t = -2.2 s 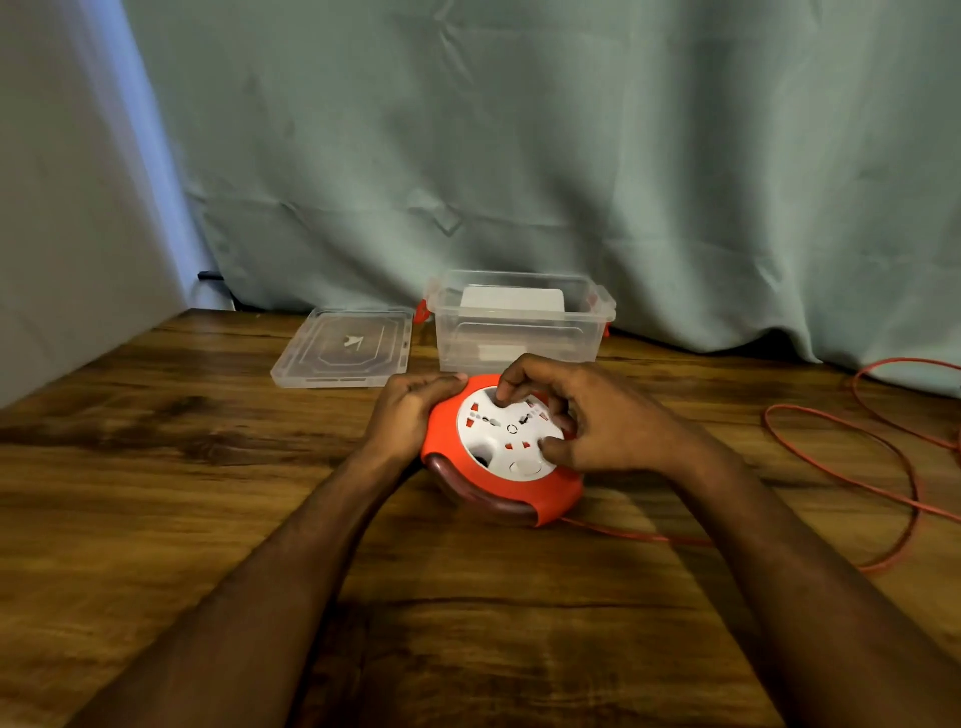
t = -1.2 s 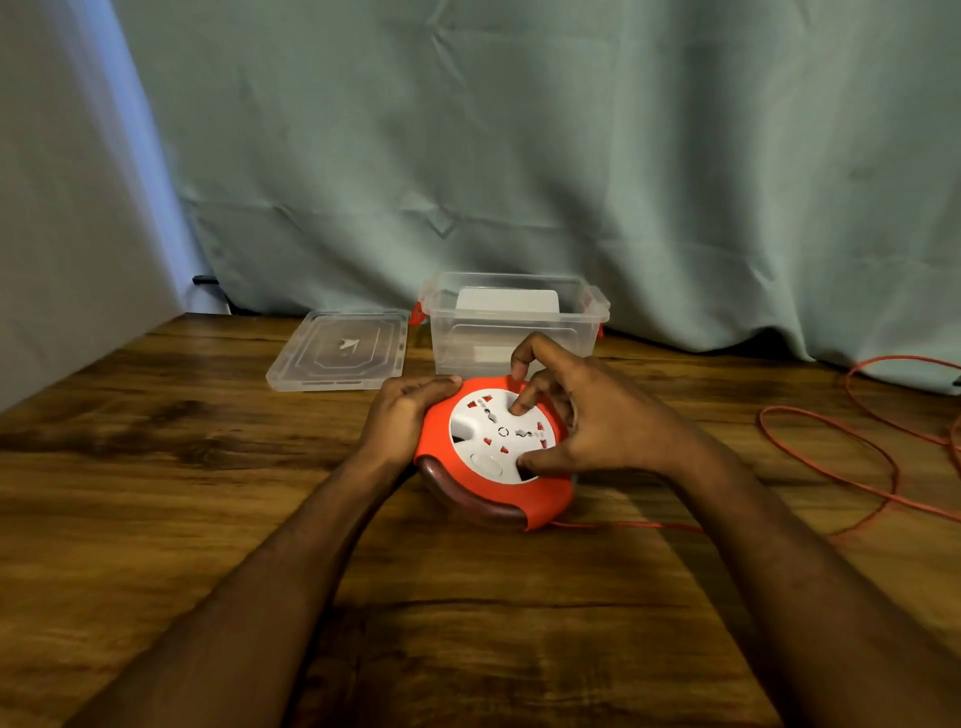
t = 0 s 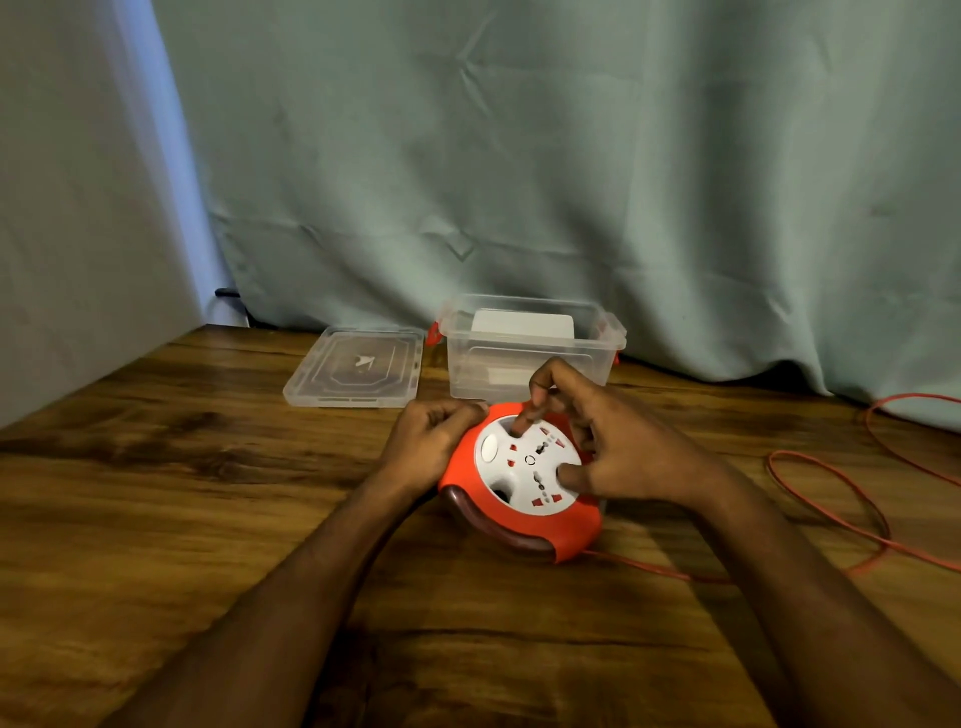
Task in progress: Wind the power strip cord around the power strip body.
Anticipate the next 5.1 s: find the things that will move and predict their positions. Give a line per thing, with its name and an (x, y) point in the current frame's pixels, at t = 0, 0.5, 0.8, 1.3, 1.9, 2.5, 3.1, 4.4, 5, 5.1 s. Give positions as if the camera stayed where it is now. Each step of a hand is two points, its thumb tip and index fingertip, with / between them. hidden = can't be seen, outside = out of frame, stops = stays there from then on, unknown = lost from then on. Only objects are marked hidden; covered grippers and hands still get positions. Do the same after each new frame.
right hand: (555, 477)/(537, 407) (548, 498)/(548, 405) (515, 498)/(546, 430) (492, 463)/(548, 446) (555, 491)/(522, 394) (528, 498)/(524, 393) (488, 466)/(525, 411) (525, 493)/(562, 455) (487, 460)/(569, 484) (498, 454)/(560, 476)

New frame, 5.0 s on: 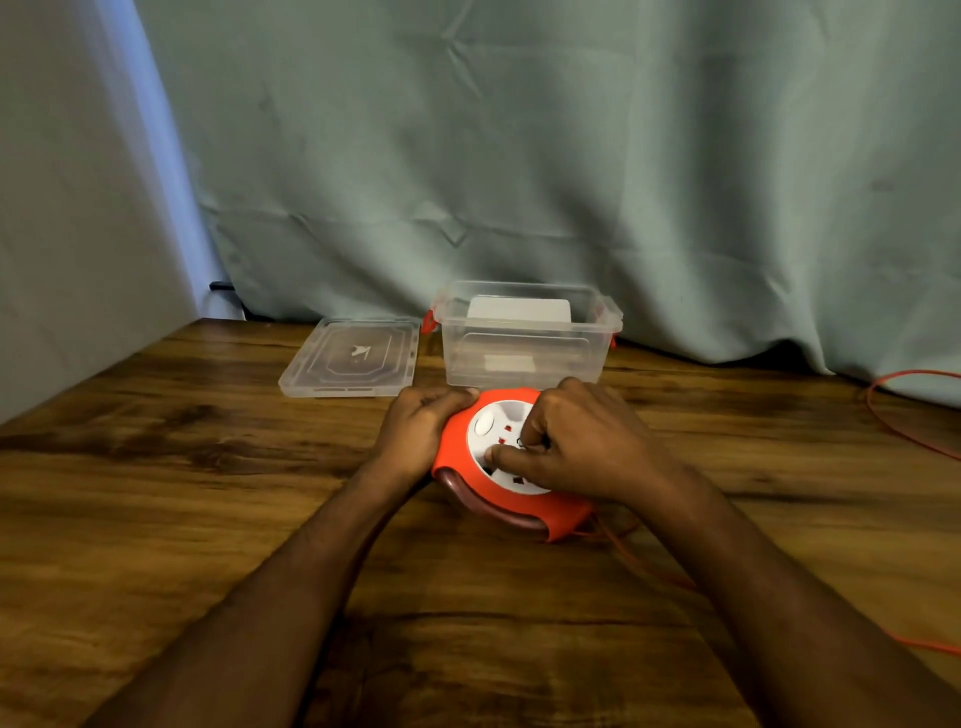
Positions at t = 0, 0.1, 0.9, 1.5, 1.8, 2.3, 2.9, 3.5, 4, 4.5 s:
orange and white power strip reel with cord: (514, 462) (512, 459) (516, 468) (515, 471) (506, 450) (481, 427) (503, 454) (505, 480) (504, 468) (509, 472)
left hand: (470, 391)/(486, 403) (468, 391)/(483, 404) (478, 396)/(492, 407) (477, 396)/(492, 408) (460, 390)/(472, 397) (428, 376)/(444, 383) (455, 391)/(469, 406) (472, 406)/(483, 424) (469, 401)/(483, 417) (475, 395)/(488, 414)
right hand: (481, 446)/(563, 467) (492, 440)/(554, 459) (546, 487)/(544, 401) (490, 470)/(563, 455) (498, 442)/(546, 428) (562, 440)/(572, 464) (562, 423)/(547, 394) (537, 493)/(534, 413) (501, 477)/(548, 439) (480, 447)/(548, 460)

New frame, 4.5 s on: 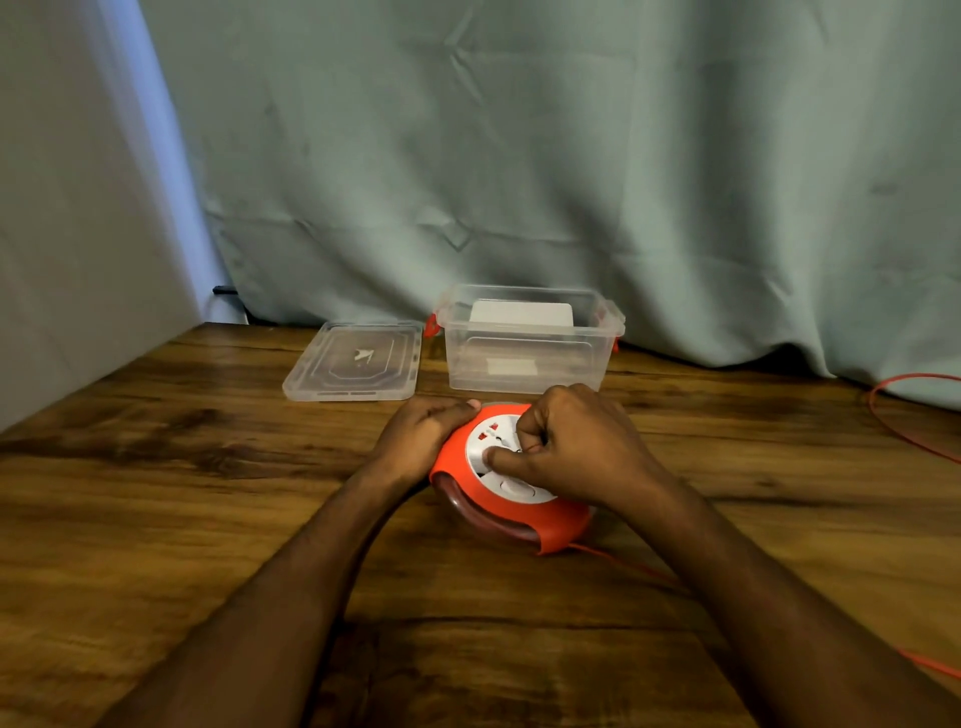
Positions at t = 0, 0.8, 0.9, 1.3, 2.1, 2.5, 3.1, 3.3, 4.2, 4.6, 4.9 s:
right hand: (485, 451)/(552, 464) (527, 497)/(534, 420) (518, 495)/(538, 427) (493, 473)/(548, 435) (556, 476)/(511, 389) (533, 499)/(512, 390) (497, 484)/(523, 425) (483, 469)/(519, 439) (554, 482)/(534, 401) (541, 494)/(534, 400) (519, 498)/(562, 452)

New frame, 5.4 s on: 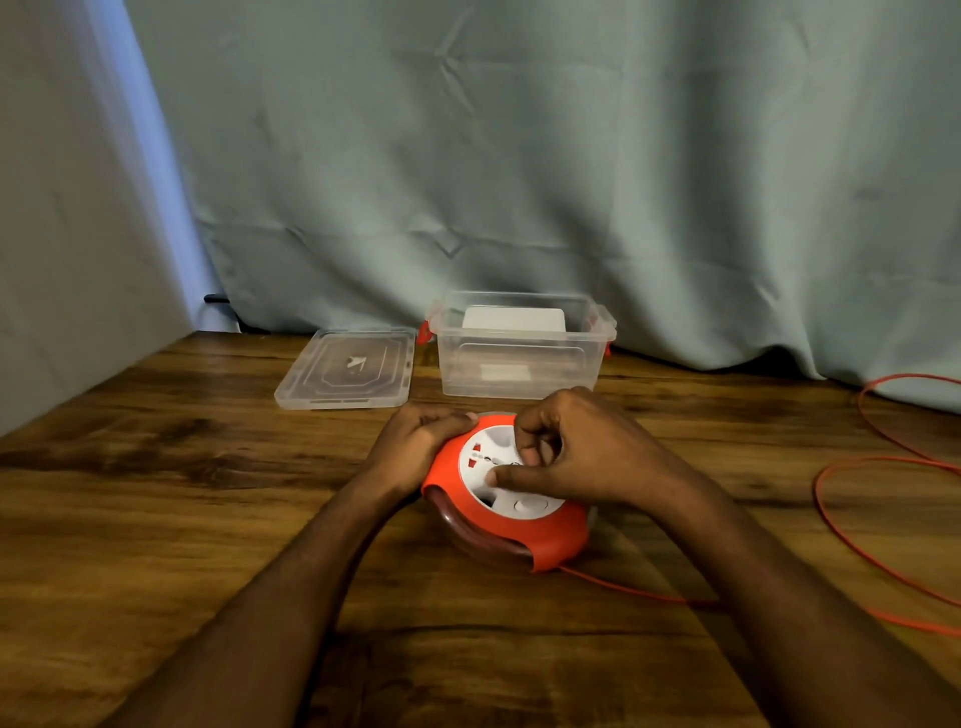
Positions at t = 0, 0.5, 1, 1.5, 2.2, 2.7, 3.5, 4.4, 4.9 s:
right hand: (491, 476)/(534, 464) (554, 486)/(488, 391) (534, 505)/(492, 376) (508, 505)/(497, 411) (521, 467)/(490, 387) (543, 494)/(495, 368) (483, 491)/(554, 473) (548, 487)/(530, 436) (522, 505)/(560, 452)

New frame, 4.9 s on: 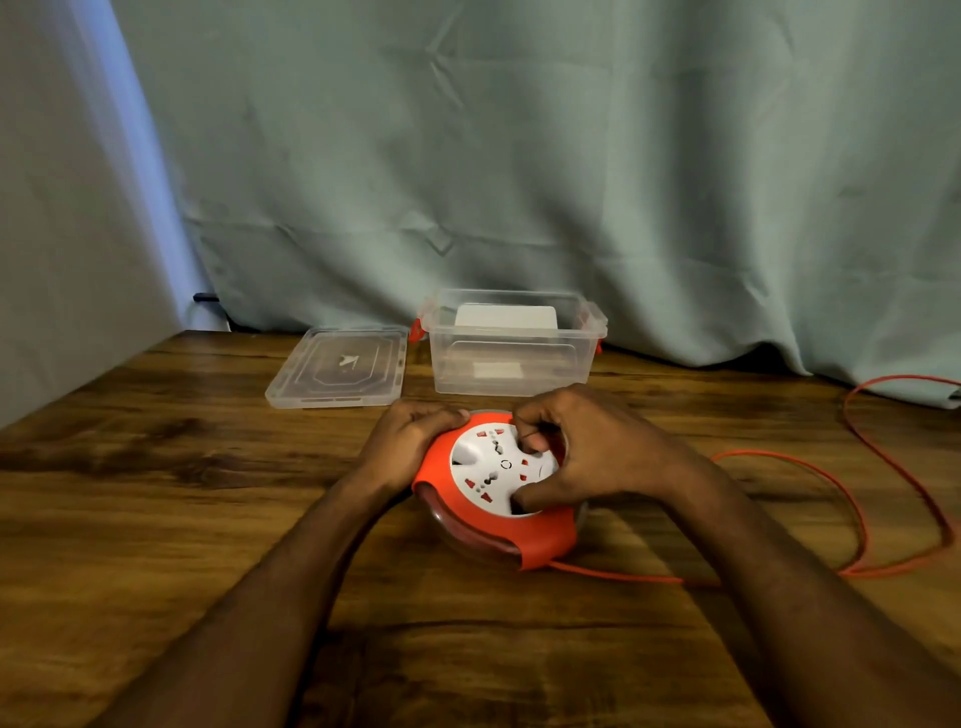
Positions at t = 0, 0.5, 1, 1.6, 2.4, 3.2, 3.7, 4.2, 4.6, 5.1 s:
orange and white power strip reel with cord: (499, 485) (500, 488) (502, 487) (498, 488) (499, 490) (504, 494) (500, 497) (501, 496) (504, 493) (508, 503)
right hand: (515, 502)/(552, 448) (481, 488)/(561, 467) (545, 476)/(498, 431) (523, 503)/(505, 403) (483, 495)/(546, 466) (546, 479)/(478, 380) (519, 514)/(498, 419) (488, 509)/(527, 454) (534, 475)/(495, 424) (559, 484)/(467, 402)

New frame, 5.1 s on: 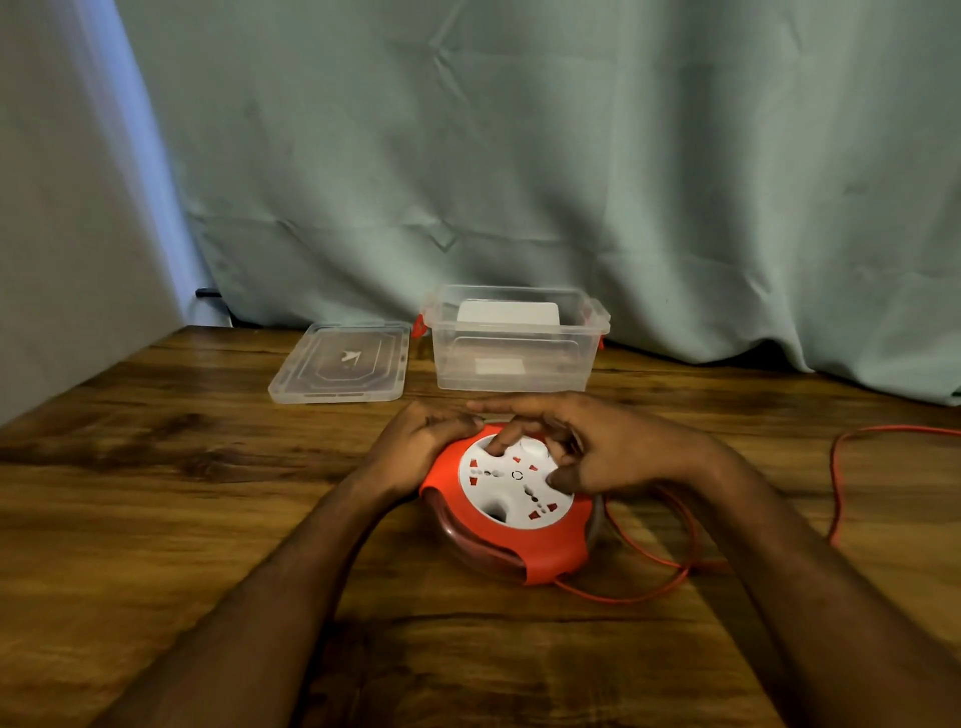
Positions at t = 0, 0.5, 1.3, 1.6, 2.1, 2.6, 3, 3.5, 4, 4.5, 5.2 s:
left hand: (482, 417)/(477, 444) (475, 414)/(481, 436) (469, 410)/(481, 429) (470, 414)/(484, 429) (470, 420)/(485, 426) (468, 419)/(486, 415) (468, 420)/(489, 415) (467, 416)/(486, 422) stops
right hand: (561, 479)/(469, 397) (535, 503)/(484, 367) (478, 481)/(511, 458) (552, 478)/(502, 437) (548, 497)/(508, 402) (503, 505)/(544, 453) (476, 486)/(551, 474) (547, 480)/(498, 418) (524, 516)/(514, 410) (479, 492)/(512, 452) (546, 494)/(509, 399)

